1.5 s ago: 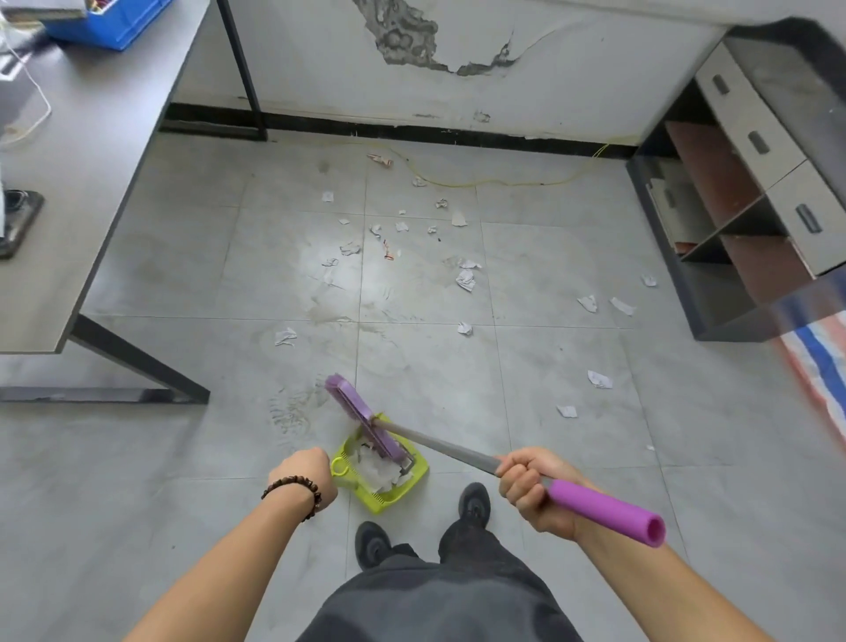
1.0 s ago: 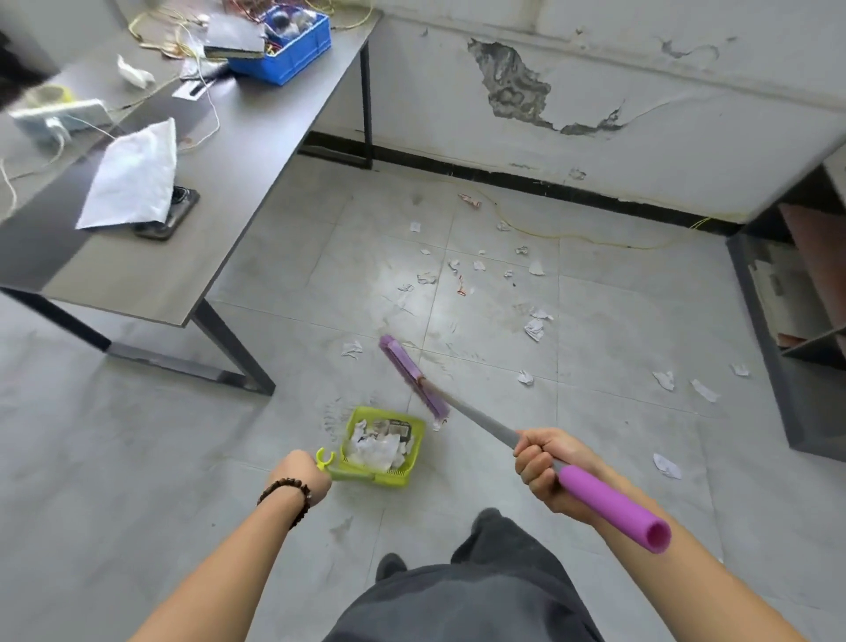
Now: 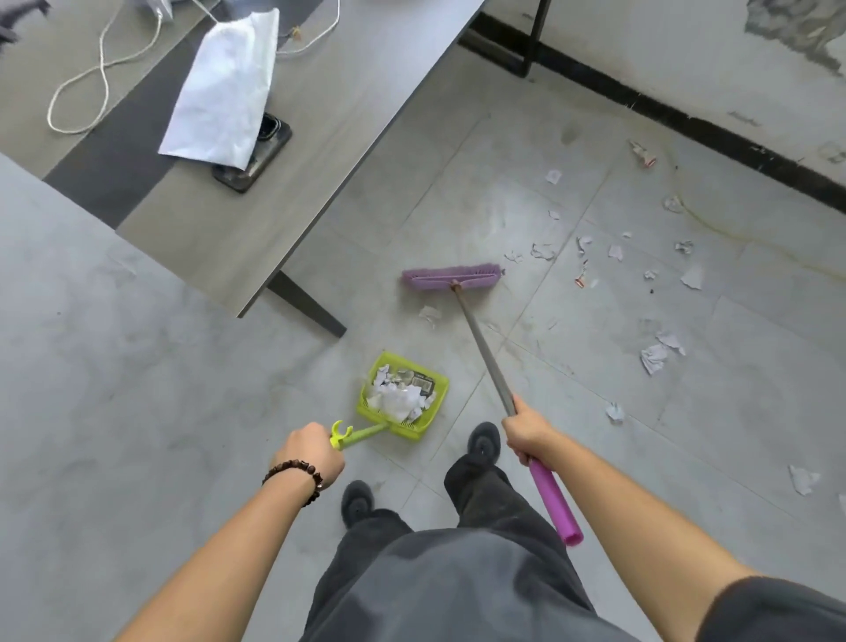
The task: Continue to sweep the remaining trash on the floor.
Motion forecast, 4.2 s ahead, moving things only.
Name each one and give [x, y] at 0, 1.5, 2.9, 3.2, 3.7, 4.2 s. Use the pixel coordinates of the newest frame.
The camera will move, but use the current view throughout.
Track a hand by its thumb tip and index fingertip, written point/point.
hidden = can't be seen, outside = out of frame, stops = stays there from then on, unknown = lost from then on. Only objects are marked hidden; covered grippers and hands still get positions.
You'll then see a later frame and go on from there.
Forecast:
purple broom: [486, 355] [448, 567] [398, 595] [428, 606] outside outside
lime green long-handled dustpan: [400, 400] [354, 506] [330, 543] [337, 545] outside outside
pile of white paper scraps: [398, 396] [354, 498] [330, 536] [336, 540] outside outside
left hand: [325, 452]/[327, 462] [276, 499]/[288, 496] [266, 549]/[253, 557] [246, 636]/outside outside outside
right hand: [521, 425]/[509, 395] outside [411, 632]/outside outside outside outside

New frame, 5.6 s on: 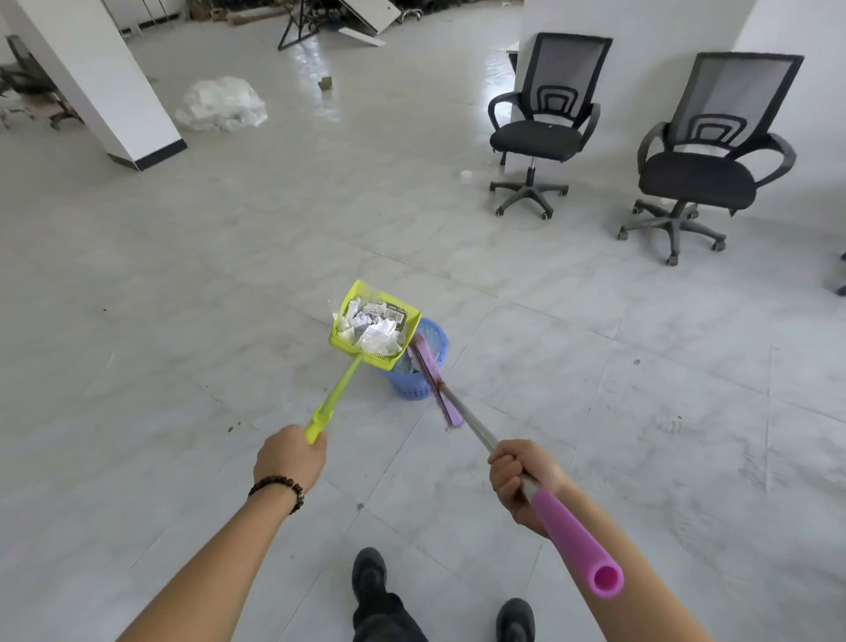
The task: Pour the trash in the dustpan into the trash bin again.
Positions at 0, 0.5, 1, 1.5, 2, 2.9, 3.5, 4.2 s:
purple broom: [473, 422] [423, 376] [418, 373] [428, 377] [422, 410] [422, 423] [427, 434] [431, 432]
lime green long-handled dustpan: [374, 328] [348, 305] [362, 305] [368, 295] [372, 286] [375, 297] [381, 306] [385, 307]
pile of white paper scraps: [371, 327] [329, 295] [346, 289] [357, 279] [356, 265] [364, 299] [372, 317] [372, 317]
left hand: [319, 431]/[305, 457] [296, 380]/[296, 383] [340, 392]/[329, 404] [374, 383]/[369, 382] [351, 399]/[347, 398] [328, 435]/[324, 441] [334, 449]/[327, 460] [331, 451]/[320, 460]
right hand: [488, 466]/[513, 461] [431, 419]/[445, 412] [417, 411]/[427, 402] [430, 415]/[443, 408] [425, 429]/[427, 420] [422, 448]/[428, 439] [426, 460]/[434, 452] [429, 456]/[432, 449]

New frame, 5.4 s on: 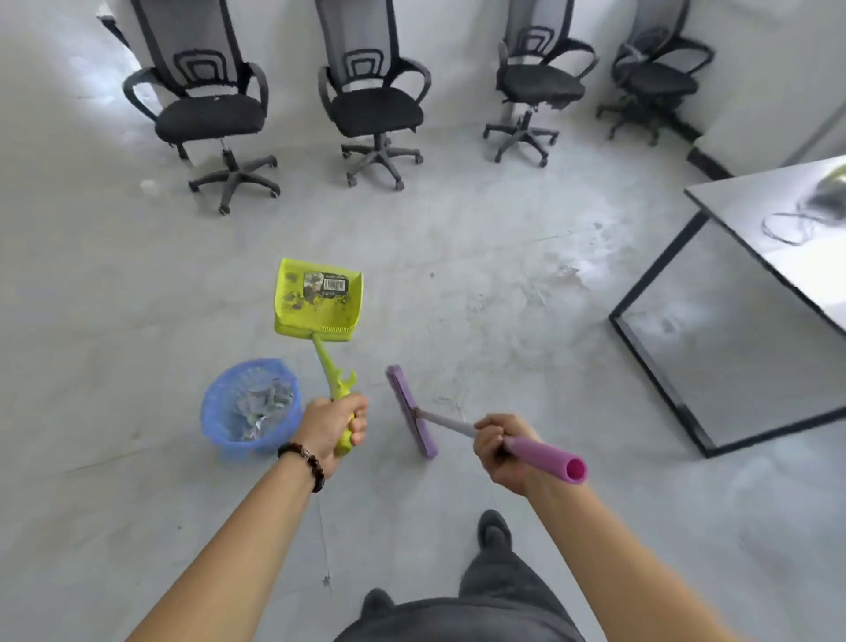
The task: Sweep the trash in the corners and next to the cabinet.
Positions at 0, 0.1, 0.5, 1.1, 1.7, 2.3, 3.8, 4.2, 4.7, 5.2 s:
purple broom: [452, 424] [486, 440] [749, 594] outside outside outside outside outside outside outside
lime green long-handled dustpan: [319, 303] [380, 307] [702, 447] outside outside outside outside outside outside outside
left hand: [367, 405]/[359, 406] [412, 413]/[407, 414] [644, 513]/[649, 512] outside outside outside outside outside outside outside
right hand: [477, 430]/[488, 428] [509, 454]/[521, 454] [742, 619]/outside outside outside outside outside outside outside outside

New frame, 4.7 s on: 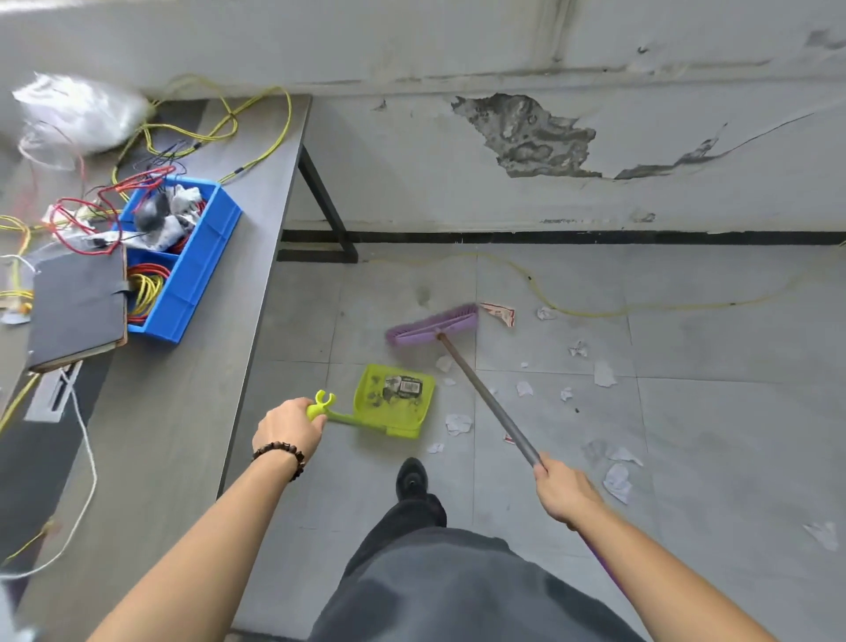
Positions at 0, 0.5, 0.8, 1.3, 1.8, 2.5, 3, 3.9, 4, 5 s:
purple broom: [492, 401] [501, 481] [483, 514] [424, 514] [498, 521] [525, 460] [544, 424] [547, 515] [547, 510] [473, 544]
lime green long-handled dustpan: [391, 402] [379, 480] [347, 507] [312, 546] [338, 524] [394, 485] [380, 488] [371, 517] [375, 525] [367, 546]
red and white wrapper: [498, 312] [498, 312] [498, 312] [498, 312] [498, 312] [498, 312] [498, 312] [498, 312] [498, 312] [371, 511]
left hand: [321, 414]/[315, 411] [309, 502]/[303, 495] [281, 547]/[272, 546] [246, 575]/[246, 562] [284, 537]/[285, 523] [317, 531]/[312, 528] [309, 521]/[298, 538] [297, 539]/[292, 537] [303, 543]/[300, 538] [317, 547]/[316, 542]
right hand: [544, 461]/[541, 469] [568, 548]/[568, 548] [546, 599]/[548, 597] [479, 583]/[481, 570] [573, 620]/[569, 605] [564, 545]/[556, 525] [565, 492]/[564, 473] [569, 590]/[550, 575] [565, 581]/[549, 568] [487, 578]/[478, 588]

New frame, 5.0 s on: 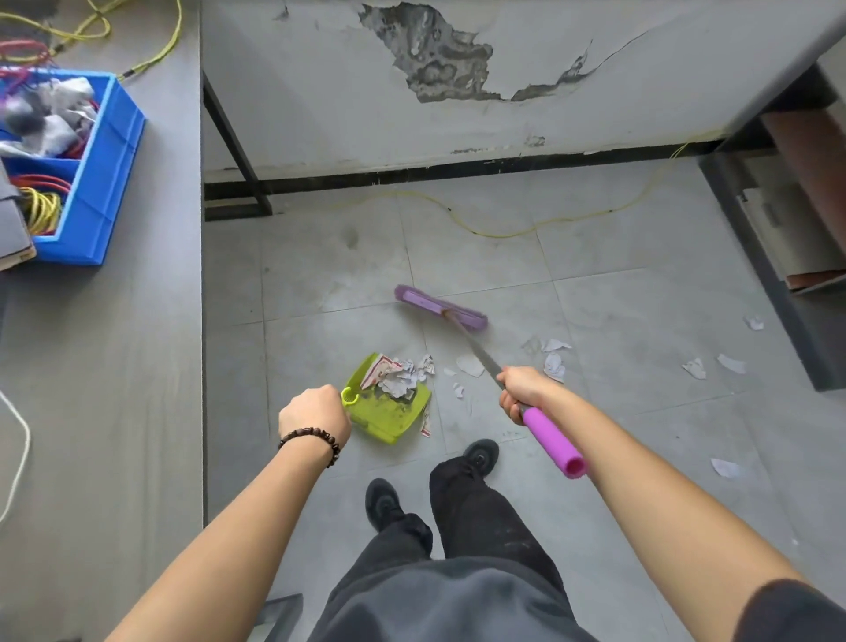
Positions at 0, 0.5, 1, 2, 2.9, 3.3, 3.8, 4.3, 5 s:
purple broom: [485, 360] [475, 408] [518, 388] [536, 594] [683, 494] [701, 440] [723, 473] [677, 487] [621, 446]
lime green long-handled dustpan: [385, 401] [388, 406] [387, 443] [458, 585] [564, 507] [641, 417] [661, 416] [613, 388] [595, 373]
red and white wrapper: [381, 369] [367, 388] [366, 417] [422, 536] [506, 466] [574, 407] [582, 403] [555, 385] [544, 372]
crumpled white paper scrap: [554, 367] [554, 367] [554, 367] [554, 367] [554, 367] [554, 367] [554, 367] [554, 367] [609, 383]
left hand: [335, 413]/[331, 413] [330, 402]/[331, 405] [321, 451]/[309, 448] [392, 611]/[380, 617] [494, 511]/[478, 522] [580, 421]/[563, 423] [616, 374]/[599, 372] [591, 336]/[584, 334] [576, 331]/[573, 332]
right hand: [502, 384]/[498, 390] [512, 426]/[506, 422] [530, 415]/[535, 424] outside [687, 554]/[673, 543] [735, 516]/[707, 489] [763, 560]/[740, 548] [665, 557]/[650, 541] [605, 483]/[608, 482]

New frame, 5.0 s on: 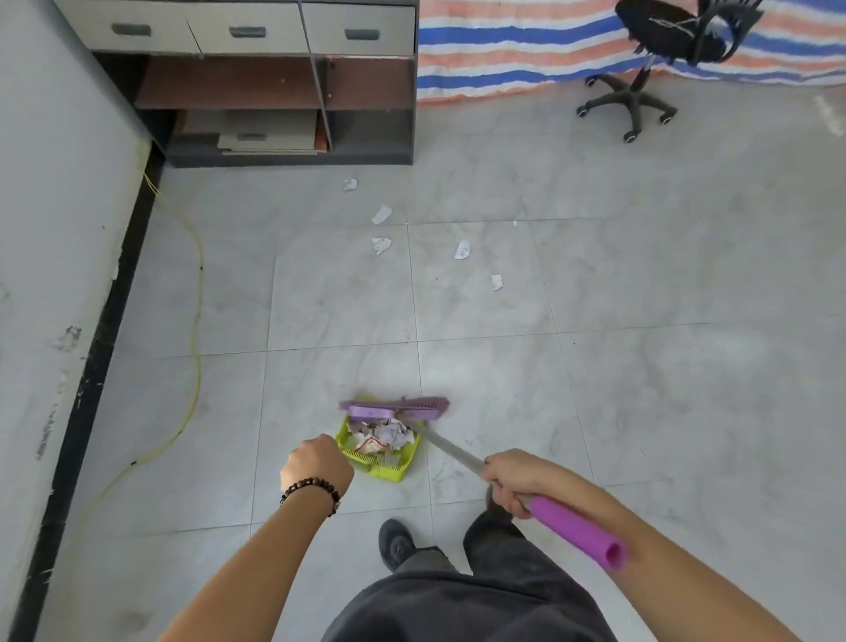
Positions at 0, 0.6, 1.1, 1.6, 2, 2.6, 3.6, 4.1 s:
purple broom: [456, 451] [507, 352] [565, 197] [544, 203] [557, 234] [519, 222] [500, 204] [459, 175]
lime green long-handled dustpan: [381, 446] [417, 378] [474, 230] [484, 202] [483, 204] [454, 208] [428, 202] [418, 206]
red and white wrapper: [368, 443] [409, 381] [469, 234] [478, 204] [476, 205] [447, 208] [421, 201] [403, 206]
crumpled white paper scrap: [393, 433] [417, 384] [433, 300] [441, 282] [439, 284] [436, 292] [432, 292] [421, 300]
white paper scrap: [461, 249] [461, 249] [461, 249] [461, 249] [510, 183] [481, 183] hidden hidden
left hand: [331, 460]/[332, 462] [360, 388]/[354, 399] [427, 242]/[418, 262] [441, 212]/[431, 227] [436, 202]/[427, 211] [398, 204]/[394, 210] [383, 202]/[386, 209] [374, 195]/[376, 201]
right hand: [488, 478]/[489, 482] [516, 379]/[517, 387] [569, 227]/[559, 230] [553, 235]/[548, 231] [581, 262]/[571, 257] [518, 254]/[515, 253] [501, 232]/[494, 236] [491, 182]/[485, 187]

